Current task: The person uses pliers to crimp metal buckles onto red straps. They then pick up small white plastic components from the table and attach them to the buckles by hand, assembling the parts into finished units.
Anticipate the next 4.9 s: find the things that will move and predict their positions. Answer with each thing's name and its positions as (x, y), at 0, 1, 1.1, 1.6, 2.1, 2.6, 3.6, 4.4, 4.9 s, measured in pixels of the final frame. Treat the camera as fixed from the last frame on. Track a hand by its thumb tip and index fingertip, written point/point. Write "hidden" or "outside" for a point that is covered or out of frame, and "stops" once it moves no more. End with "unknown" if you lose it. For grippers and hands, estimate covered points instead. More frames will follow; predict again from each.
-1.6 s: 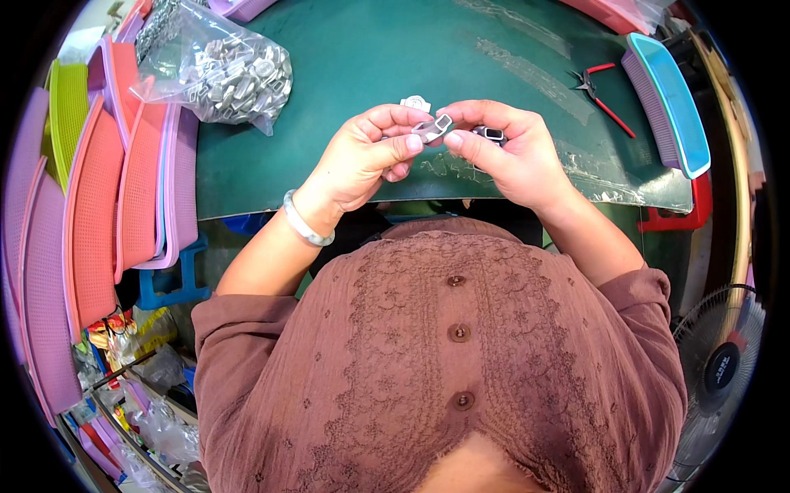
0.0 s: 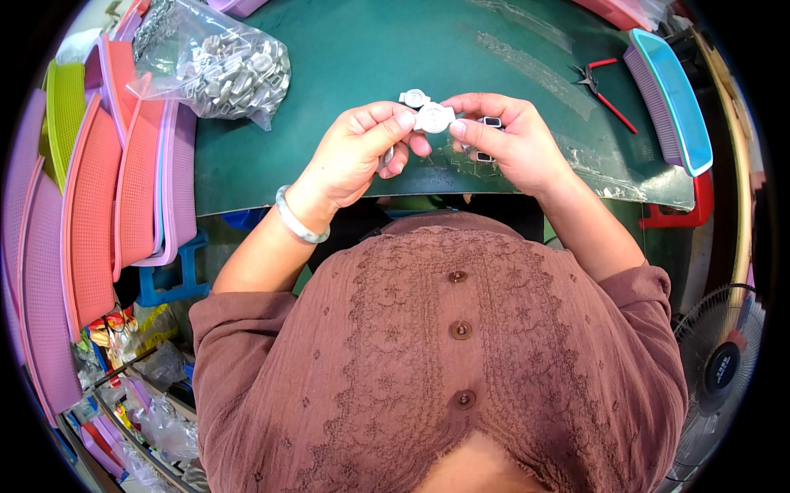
round silver buckle: (433, 118) (435, 118) (434, 118) (433, 118) (432, 118) (433, 122) (425, 122) (270, 35) hidden
bunch of dark metal buckles: (488, 138) (487, 138) (487, 138) (485, 138) (486, 131) (487, 125) (483, 129) (495, 138) (528, 140)
small silver buckle piece: hidden (390, 152) (390, 152) (389, 151) (388, 152) (389, 154) (376, 131) (238, 61) hidden

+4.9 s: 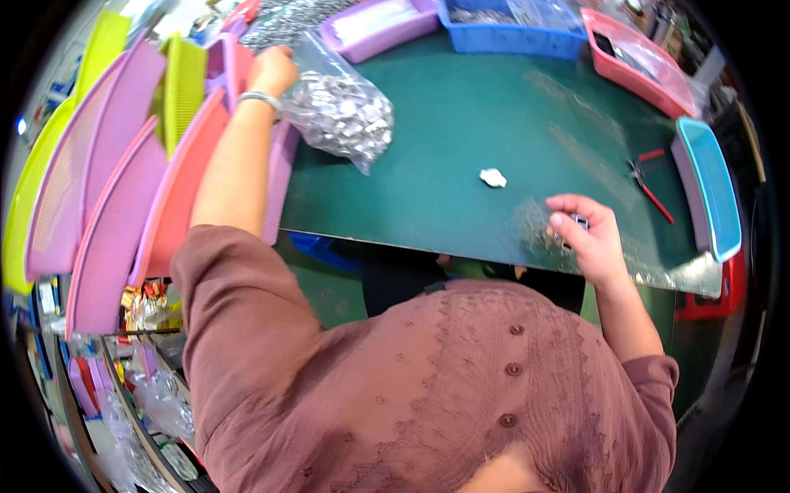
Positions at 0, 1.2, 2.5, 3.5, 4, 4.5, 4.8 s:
bunch of dark metal buckles: (576, 226) (553, 232) (614, 247) (607, 255) (604, 257) stops
round silver buckle: hidden (521, 207) (601, 205) (589, 215) (587, 218) stops
left hand: (292, 59)/(290, 49) (506, 212)/(512, 198) (491, 197)/(506, 180) (581, 212)/(585, 209) (583, 213)/(583, 215) (582, 218)/(582, 218) (581, 221)/(579, 220)
right hand: (556, 219)/(549, 208) (534, 216)/(525, 209) (614, 216)/(606, 211) (604, 222)/(594, 223) (601, 223)/(592, 224) (598, 229)/(590, 226) (598, 230)/(589, 227)

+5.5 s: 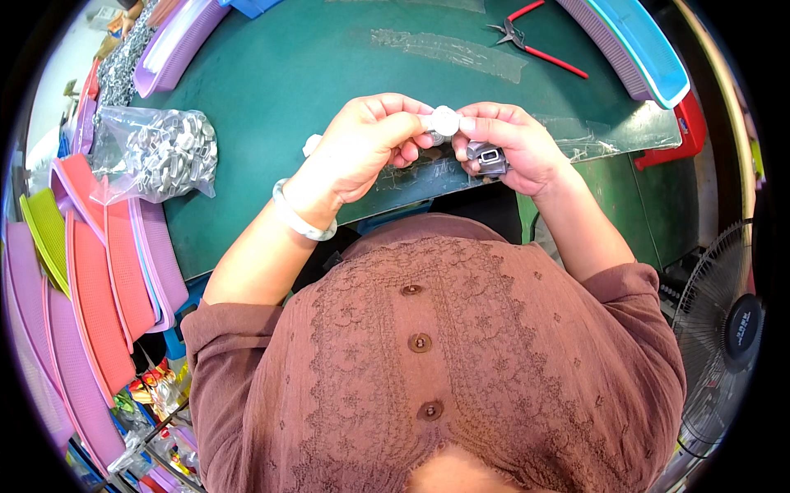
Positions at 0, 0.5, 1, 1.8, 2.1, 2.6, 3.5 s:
bunch of dark metal buckles: (488, 159) (488, 159) (488, 160) (485, 164) (483, 168) (473, 167) (545, 134)
round silver buckle: (443, 121) (443, 118) (441, 118) (437, 121) (433, 125) (424, 127) hidden
left hand: (424, 118)/(435, 119) (421, 109)/(431, 114) (419, 110)/(430, 115) (413, 112)/(426, 114) (411, 115)/(425, 116) (408, 118)/(420, 118) (125, 112)/(131, 118)
right hand: (466, 119)/(455, 125) (468, 117)/(457, 128) (466, 117)/(456, 129) (462, 121)/(456, 134) (456, 128)/(455, 142) (447, 133)/(445, 144) (516, 95)/(512, 103)

